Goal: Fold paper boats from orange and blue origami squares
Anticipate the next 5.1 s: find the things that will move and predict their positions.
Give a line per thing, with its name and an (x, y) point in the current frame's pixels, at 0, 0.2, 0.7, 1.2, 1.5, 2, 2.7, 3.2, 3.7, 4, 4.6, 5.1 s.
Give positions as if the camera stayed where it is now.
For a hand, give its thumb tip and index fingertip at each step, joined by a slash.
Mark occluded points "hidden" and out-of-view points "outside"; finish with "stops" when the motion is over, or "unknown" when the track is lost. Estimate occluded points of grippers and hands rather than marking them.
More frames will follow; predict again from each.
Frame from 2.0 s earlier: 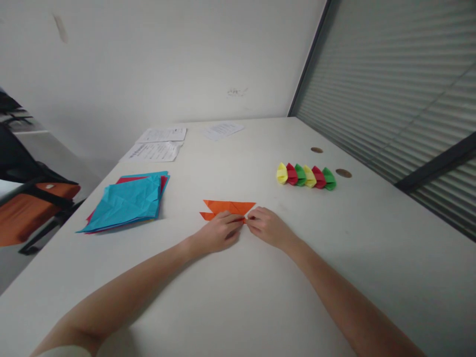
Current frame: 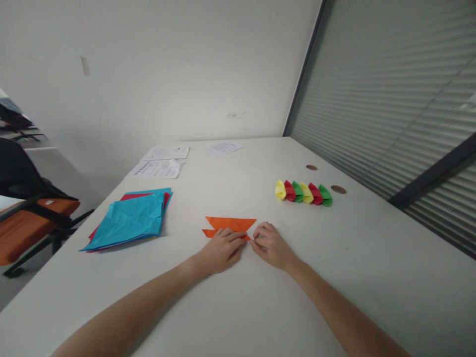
orange origami paper: (230, 227) (229, 227) (229, 226) (227, 227) (226, 227) (227, 227) (228, 227) (243, 217) (240, 222) (239, 222) (231, 227) (232, 228)
left hand: (240, 252)/(247, 244) (241, 252)/(247, 243) (240, 253)/(248, 245) (240, 252)/(248, 243) (241, 251)/(247, 244) (239, 249)/(243, 245) (238, 249)/(245, 243) (232, 241)/(237, 227) (236, 243)/(242, 236) (242, 246)/(244, 246) (241, 245)/(245, 238) (236, 250)/(242, 246)
right hand: (251, 241)/(255, 250) (250, 243)/(249, 246) (250, 244)/(246, 242) (252, 238)/(250, 234) (249, 239)/(245, 237) (248, 239)/(245, 237) (247, 243)/(247, 244) (263, 229)/(257, 228) (249, 242)/(242, 237) (243, 248)/(239, 242) (246, 242)/(242, 242) (245, 240)/(245, 241)

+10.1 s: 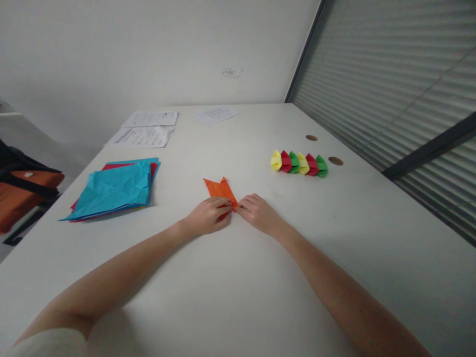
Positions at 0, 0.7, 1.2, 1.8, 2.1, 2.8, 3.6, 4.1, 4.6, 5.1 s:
right hand: (238, 211)/(238, 213) (237, 207)/(238, 210) (233, 212)/(233, 211) (239, 205)/(239, 206) (240, 204)/(241, 206) (239, 204)/(241, 207) (241, 205)/(241, 207) (241, 202)/(241, 199) (241, 202)/(242, 197) (254, 199)/(239, 194)

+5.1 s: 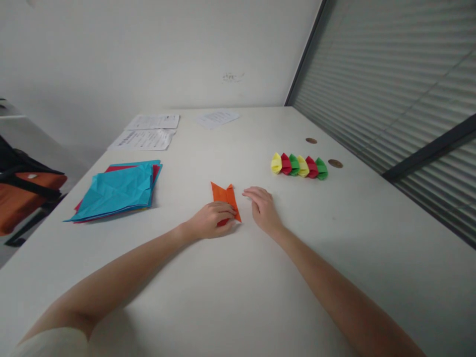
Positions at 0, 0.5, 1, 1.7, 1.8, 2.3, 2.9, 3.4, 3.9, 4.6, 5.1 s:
orange origami paper: (226, 202) (232, 202) (236, 194) (225, 211) (227, 207) (233, 208) (237, 212) (237, 212) (232, 208) (235, 204) (235, 202)
left hand: (233, 224)/(237, 221) (234, 230)/(238, 227) (230, 212)/(227, 204) (216, 188)/(222, 188) (218, 192)/(221, 192) (224, 214)/(231, 209) (226, 209)/(236, 196) (228, 212)/(233, 210) (224, 211)/(230, 207) (231, 216)/(232, 209) (229, 210)/(229, 205)
right hand: (254, 201)/(240, 196) (252, 199)/(242, 191) (244, 203)/(246, 195) (239, 216)/(232, 211) (237, 216)/(236, 210) (243, 210)/(235, 206) (243, 202)/(240, 203) (244, 201)/(241, 199) (235, 215)/(236, 210) (232, 216)/(238, 206) (245, 216)/(239, 203)

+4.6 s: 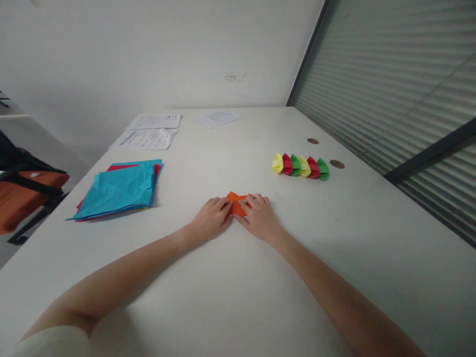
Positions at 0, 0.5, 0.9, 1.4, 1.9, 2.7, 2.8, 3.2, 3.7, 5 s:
left hand: (232, 216)/(233, 209) (230, 210)/(231, 206) (229, 212)/(233, 202) (227, 207)/(229, 204) (222, 204)/(225, 204) (222, 202)/(225, 203) (222, 203)/(224, 204) (221, 203)/(222, 200) (217, 201)/(220, 198) (236, 221)/(235, 208)
right hand: (234, 216)/(239, 206) (247, 217)/(241, 203) (254, 203)/(248, 203) (255, 203)/(250, 204) (254, 203)/(252, 205) (253, 200)/(251, 202) (252, 201)/(251, 201) (252, 201)/(251, 196) (252, 201)/(249, 197) (236, 213)/(237, 206)

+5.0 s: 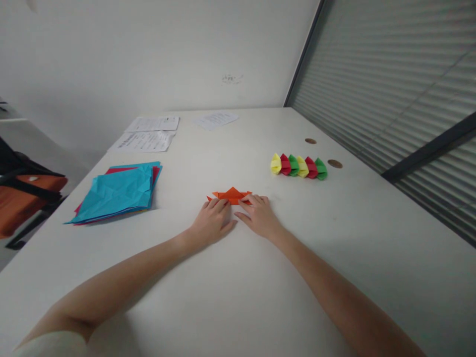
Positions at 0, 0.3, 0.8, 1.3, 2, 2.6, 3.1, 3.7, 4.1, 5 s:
left hand: (235, 221)/(233, 208) (235, 222)/(232, 208) (224, 208)/(228, 202) (227, 210)/(228, 202) (219, 200)/(223, 201) (221, 205)/(222, 201) (224, 205)/(226, 199) (226, 202)/(225, 197) (227, 200)/(222, 205) (224, 196)/(222, 196)
right hand: (235, 214)/(235, 206) (239, 208)/(239, 205) (244, 206)/(241, 203) (248, 205)/(245, 203) (248, 202)/(249, 207) (246, 203)/(250, 206) (246, 203)/(246, 199) (239, 205)/(239, 208) (234, 208)/(234, 211) (234, 208)/(234, 214)

